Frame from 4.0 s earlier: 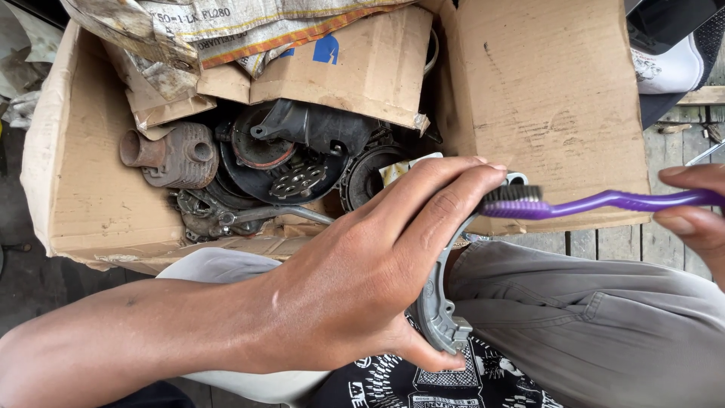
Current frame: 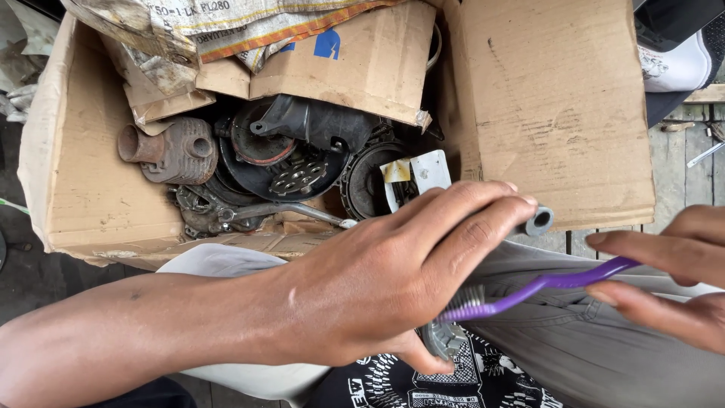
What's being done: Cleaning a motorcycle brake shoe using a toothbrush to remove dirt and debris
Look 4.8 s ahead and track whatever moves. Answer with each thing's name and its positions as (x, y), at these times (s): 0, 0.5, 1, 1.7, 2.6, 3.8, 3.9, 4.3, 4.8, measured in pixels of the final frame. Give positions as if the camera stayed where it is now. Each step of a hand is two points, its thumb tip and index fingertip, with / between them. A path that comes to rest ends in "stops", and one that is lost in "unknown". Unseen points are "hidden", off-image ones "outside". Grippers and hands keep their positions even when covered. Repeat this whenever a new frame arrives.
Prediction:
curved grey metal brake shoe: (446, 323) (437, 318) (437, 306) (449, 247) (450, 260) (445, 276) (444, 276) (445, 254) (441, 246)
purple toothbrush: (546, 282) (550, 272) (548, 265) (563, 250) (552, 292) (562, 248) (564, 246) (591, 219) (618, 188)
left hand: (443, 398)/(520, 205) (440, 397)/(522, 205) (436, 394)/(516, 198) (473, 385)/(516, 164) outside/(519, 175) (468, 393)/(511, 182) (464, 396)/(509, 182) (466, 402)/(479, 139) (467, 393)/(466, 122)
right hand: (595, 300)/(589, 235) (596, 292)/(589, 239) (597, 295)/(586, 242) (616, 274)/(590, 241) (601, 291)/(578, 277) (594, 253)/(579, 249) (596, 251)/(581, 247) (620, 228)/(601, 234) (660, 198)/(636, 208)

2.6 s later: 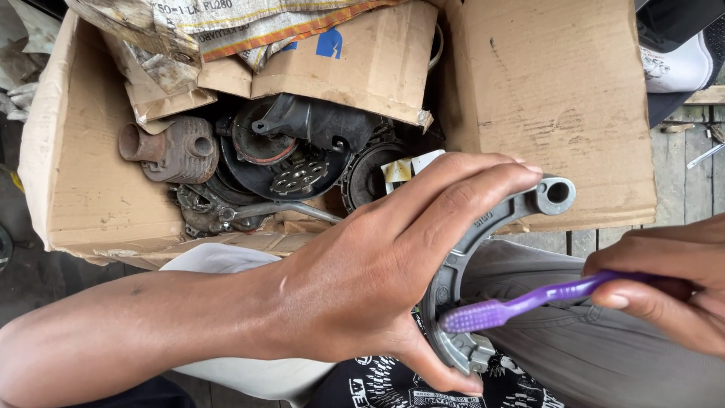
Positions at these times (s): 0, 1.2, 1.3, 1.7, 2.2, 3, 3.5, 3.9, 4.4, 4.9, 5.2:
curved grey metal brake shoe: (455, 260) (449, 276) (448, 275) (450, 254) (445, 246) (445, 242) (440, 224) (439, 225) (445, 230) (449, 240) (447, 245)
purple toothbrush: (555, 292) (565, 249) (567, 247) (594, 220) (621, 189) (557, 254) (570, 293) (572, 286) (564, 284) (555, 266) (588, 218)
left hand: outside/(526, 175) (471, 393)/(517, 182) (468, 396)/(515, 182) (470, 402)/(486, 139) (471, 393)/(473, 121) (470, 381)/(468, 121) (473, 363)/(445, 87) (474, 367)/(443, 85) (470, 375)/(464, 108) (469, 384)/(469, 119) (472, 392)/(472, 124)
right hand: (604, 292)/(580, 278) (597, 254)/(582, 250) (599, 252)/(584, 248) (623, 229)/(603, 235) (663, 199)/(639, 210) (592, 263)/(574, 257) (610, 298)/(586, 284) (613, 289)/(591, 287) (604, 288)/(581, 279) (593, 268)/(574, 264) (621, 229)/(610, 225)

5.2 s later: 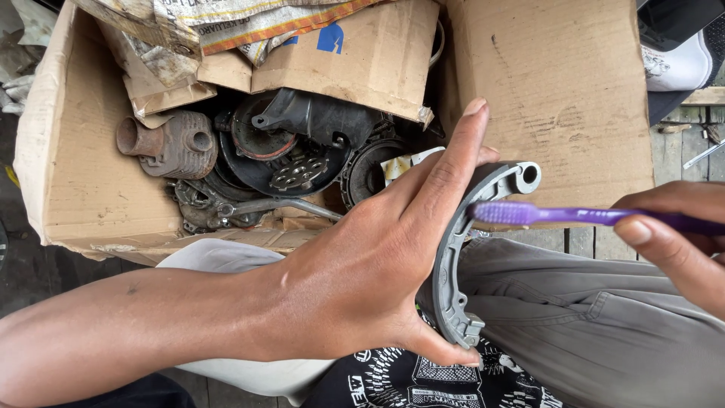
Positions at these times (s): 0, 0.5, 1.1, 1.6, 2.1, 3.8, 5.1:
curved grey metal brake shoe: (452, 240) (458, 240) (460, 251) (463, 232) (476, 191) (436, 194) (448, 218)
purple toothbrush: (589, 215) (568, 269) (593, 233) (592, 237) (585, 262) hidden (582, 285)
left hand: (476, 387)/(479, 117) (479, 392)/(489, 111) (488, 395)/(529, 165) (499, 384)/(527, 144) (487, 316)/(505, 122) (491, 294)/(460, 97) (488, 352)/(475, 121)
right hand: (622, 226)/(611, 223) (607, 269)/(586, 256) (620, 252)/(596, 236) (624, 251)/(598, 235) (617, 259)/(598, 264) unknown

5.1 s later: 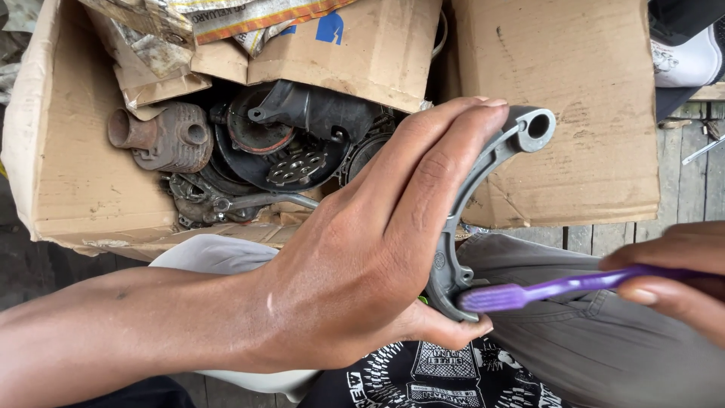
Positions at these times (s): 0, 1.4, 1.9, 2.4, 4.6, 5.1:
curved grey metal brake shoe: (454, 215) (460, 244) (449, 221) (447, 225) stops
purple toothbrush: (583, 282) (606, 216) (638, 180) hidden hidden (620, 187)
left hand: (492, 352)/(488, 113) (478, 395)/(527, 154) (482, 363)/(502, 129) (479, 365)/(500, 128) (469, 352)/(486, 132) (470, 360)/(484, 136)
right hand: (630, 293)/(599, 269) (644, 235)/(620, 228) (683, 207)/(676, 202) unknown

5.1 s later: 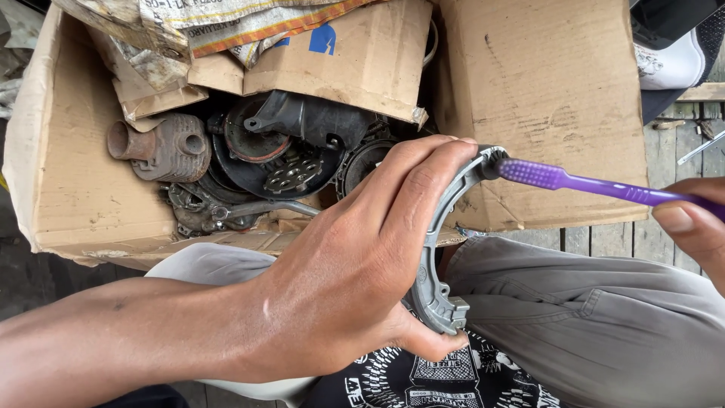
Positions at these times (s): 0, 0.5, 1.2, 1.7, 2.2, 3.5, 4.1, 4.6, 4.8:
purple toothbrush: (612, 189) (619, 189) (605, 167) (641, 184) (601, 183) (544, 275) (541, 272) (578, 193) (567, 198)
left hand: (462, 363)/(466, 146) (469, 353)/(465, 132) (474, 364)/(473, 142) (473, 370)/(470, 139) (473, 367)/(467, 132) (464, 364)/(475, 145) (474, 361)/(484, 147) (472, 351)/(470, 135) (465, 346)/(474, 132)
right hand: (663, 207)/(662, 203) (674, 205)/(663, 186) (632, 181)/(618, 189) (683, 203)/(641, 209) (634, 190)/(630, 196) (583, 284)/(559, 264) (579, 275)/(564, 261) (604, 208)/(597, 217) (593, 210)/(584, 224)

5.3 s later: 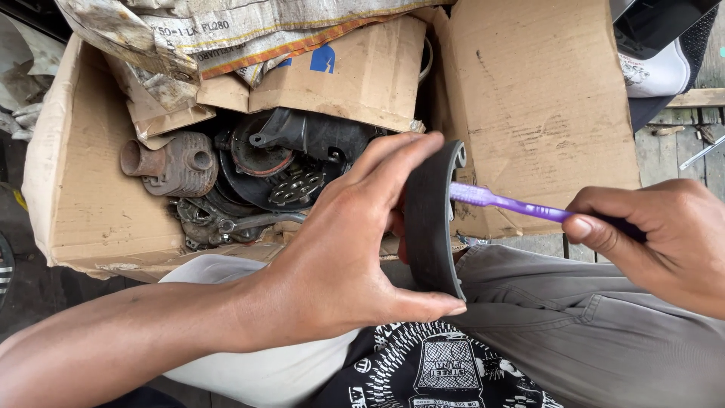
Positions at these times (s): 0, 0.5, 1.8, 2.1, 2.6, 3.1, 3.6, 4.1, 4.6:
curved grey metal brake shoe: (428, 219) (431, 216) (443, 219) (444, 226) (452, 246) (448, 241) (442, 238) (452, 233) (453, 231)
purple toothbrush: (538, 211) (551, 247) (584, 213) (569, 218) (568, 233) (562, 240) (567, 217) (473, 272) (521, 189)
left hand: (460, 315)/(444, 138) (466, 322)/(459, 126) (455, 300)/(459, 139) (445, 309)/(461, 155) (476, 345)/(497, 162) (459, 333)/(475, 154) (457, 338)/(455, 141) (466, 329)/(443, 161) (466, 276)/(474, 199)
right hand: (569, 226)/(573, 243) (583, 255)/(580, 268) (618, 222)/(608, 218) (610, 226)/(599, 219) (598, 244)/(582, 243) (591, 253)/(571, 245) (598, 226)/(583, 228) (485, 313)/(511, 317) (500, 251)/(495, 250)

